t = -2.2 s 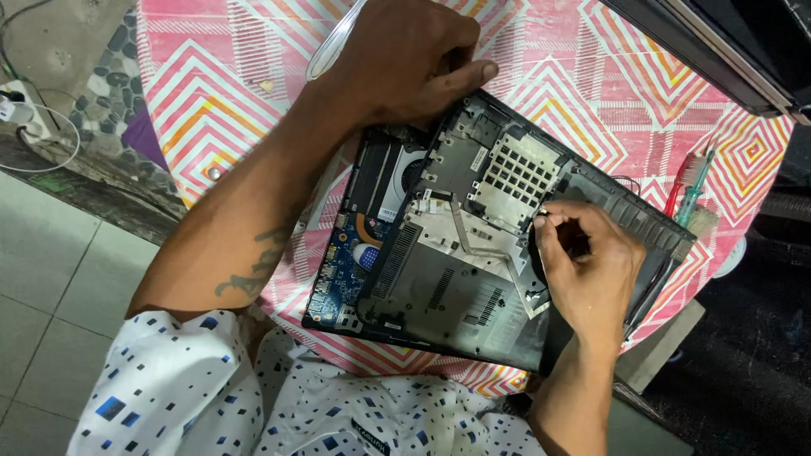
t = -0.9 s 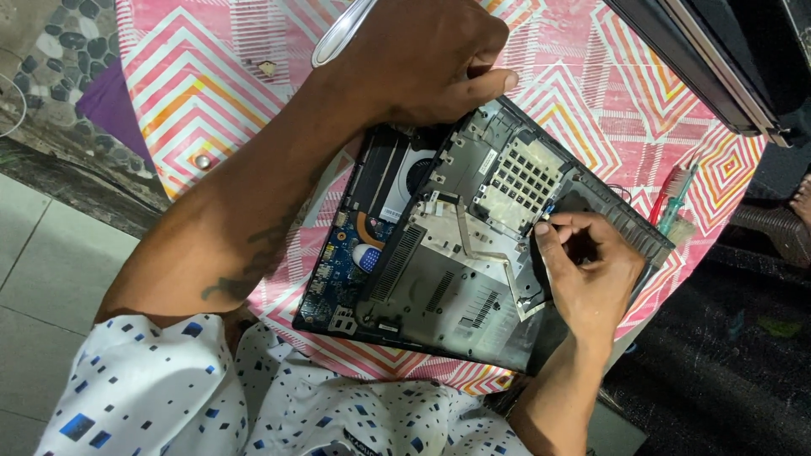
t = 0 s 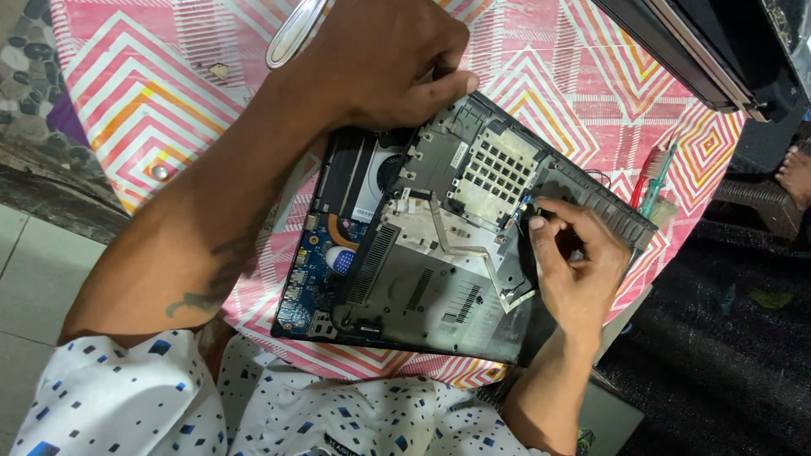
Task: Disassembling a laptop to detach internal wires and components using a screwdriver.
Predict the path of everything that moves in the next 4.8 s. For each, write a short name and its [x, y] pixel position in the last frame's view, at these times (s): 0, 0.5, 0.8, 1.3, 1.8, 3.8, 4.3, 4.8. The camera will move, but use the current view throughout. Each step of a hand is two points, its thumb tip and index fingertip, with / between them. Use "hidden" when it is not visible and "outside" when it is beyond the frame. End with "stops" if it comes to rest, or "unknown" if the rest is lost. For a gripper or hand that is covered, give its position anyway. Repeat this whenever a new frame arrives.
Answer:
dark laptop bottom cover: [488, 234] [489, 234] [487, 234] [490, 240] [507, 276] hidden hidden outside
left hand: [470, 83]/[428, 77] [468, 87]/[430, 76] [474, 49]/[427, 60] [467, 76]/[428, 66] [475, 99]/[469, 95] unknown
right hand: [540, 220]/[540, 203] [523, 220]/[527, 205] [534, 227]/[541, 202] [621, 284]/[628, 275] [624, 308]/[631, 297] [598, 296]/[616, 294] stops

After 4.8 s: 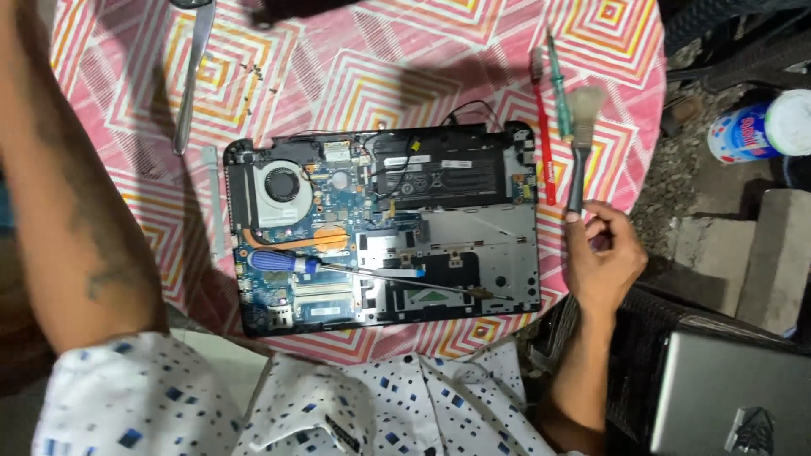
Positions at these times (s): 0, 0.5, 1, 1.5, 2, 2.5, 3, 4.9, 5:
long blue-handled screwdriver: [378, 276] [378, 276] [378, 276] [396, 290] [416, 298] [710, 254] [666, 246] [678, 331] [645, 302]
left hand: outside/[66, 3] [184, 110]/[204, 111] [202, 105]/[208, 112] [205, 109]/[209, 113] [216, 154]/[220, 157] [394, 244]/[399, 234] [503, 263]/[509, 254] [472, 252]/[467, 248] [439, 241]/[441, 233]
right hand: [570, 219]/[584, 209] [558, 217]/[581, 208] [536, 253]/[547, 252] [439, 285]/[450, 288] [453, 291]/[460, 305] [604, 254]/[589, 250] [573, 240]/[553, 245] [583, 293]/[608, 278] [620, 273]/[631, 262]

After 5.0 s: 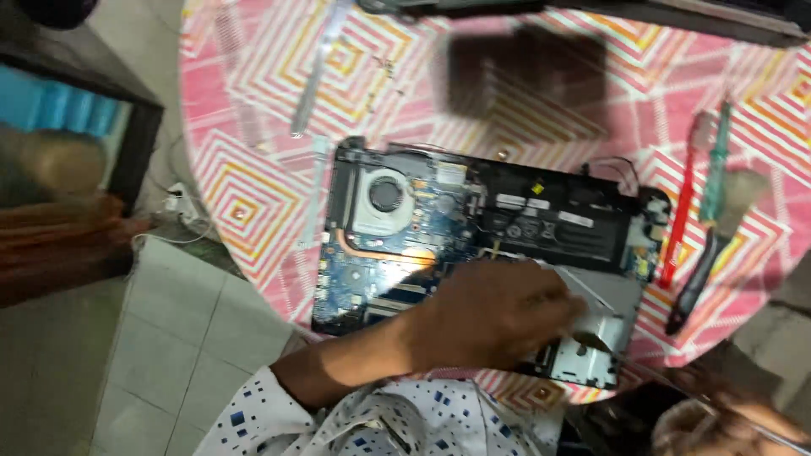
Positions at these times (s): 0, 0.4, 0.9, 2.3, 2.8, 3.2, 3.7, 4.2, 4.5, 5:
long blue-handled screwdriver: [722, 408] [704, 392] [723, 397] hidden hidden [710, 374] [774, 419] [667, 320] [636, 322] outside
left hand: [556, 317]/[560, 309] [346, 121]/[363, 105] [365, 79]/[381, 76] [412, 179]/[407, 180] [564, 349]/[572, 343] [558, 313]/[564, 314] [552, 315]/[558, 304] [556, 329]/[571, 312] [545, 340]/[571, 315] [583, 340]/[619, 303]

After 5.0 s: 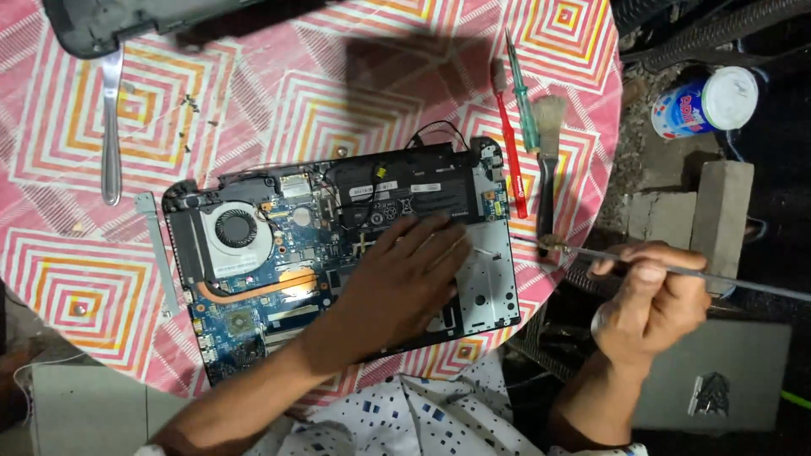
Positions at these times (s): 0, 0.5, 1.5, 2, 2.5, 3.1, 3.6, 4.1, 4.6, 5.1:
long blue-handled screwdriver: [684, 271] [658, 249] [652, 242] [656, 239] [662, 231] [659, 217] [652, 214] [656, 216] [655, 225] [652, 197]
left hand: [455, 290]/[470, 246] [462, 254]/[473, 220] [457, 251]/[470, 221] [516, 258]/[527, 222] [621, 254]/[654, 219] [600, 236]/[630, 216] [609, 243]/[635, 210] [598, 234]/[631, 212] [611, 238]/[630, 201] [582, 218]/[592, 213]
right hand: [652, 266]/[635, 258] [579, 232]/[565, 229] [551, 221]/[547, 226] [550, 215]/[570, 244] [584, 256]/[599, 271] [576, 236]/[593, 262] [570, 240]/[591, 268] [562, 229]/[588, 254] [570, 238]/[591, 266] [564, 228]/[585, 259]

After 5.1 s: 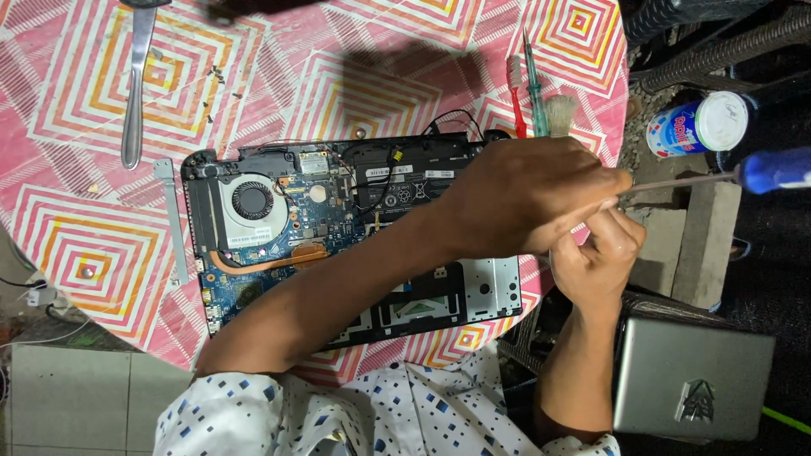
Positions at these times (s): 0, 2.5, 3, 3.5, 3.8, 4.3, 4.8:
long blue-handled screwdriver: [659, 185] [658, 211] [639, 218] [651, 200] [602, 198] [602, 218] [624, 244]
left hand: [595, 199]/[606, 193] [594, 218]/[585, 217] [578, 217]/[565, 220] [552, 213]/[562, 206] [477, 210]/[493, 190] [204, 92]/[217, 73] [194, 72]/[205, 55]

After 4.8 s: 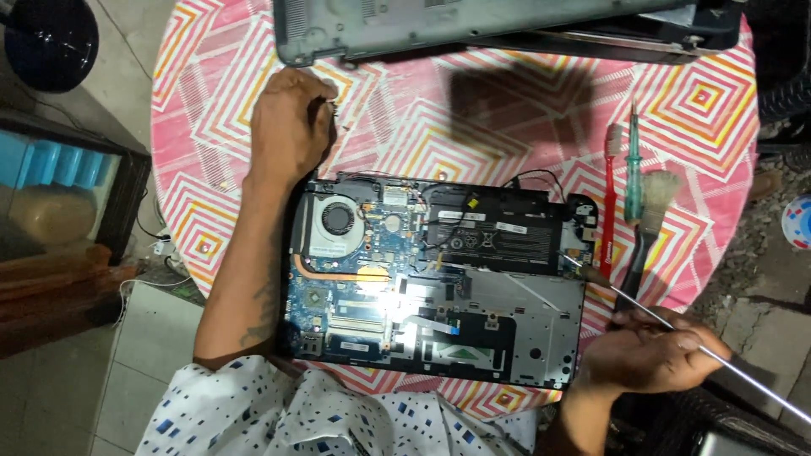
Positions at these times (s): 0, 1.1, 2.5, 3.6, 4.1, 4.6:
long blue-handled screwdriver: [716, 357] [735, 406] [631, 364] [783, 272] [793, 251] [797, 239]
left hand: [322, 108]/[333, 95] [388, 182]/[404, 182] [430, 260]/[437, 252] [437, 256]/[449, 241] stops
right hand: [698, 343]/[680, 330] [685, 374]/[663, 352] [594, 351]/[593, 337] [676, 248]/[657, 249] [680, 234]/[658, 237] [665, 225]/[649, 229]

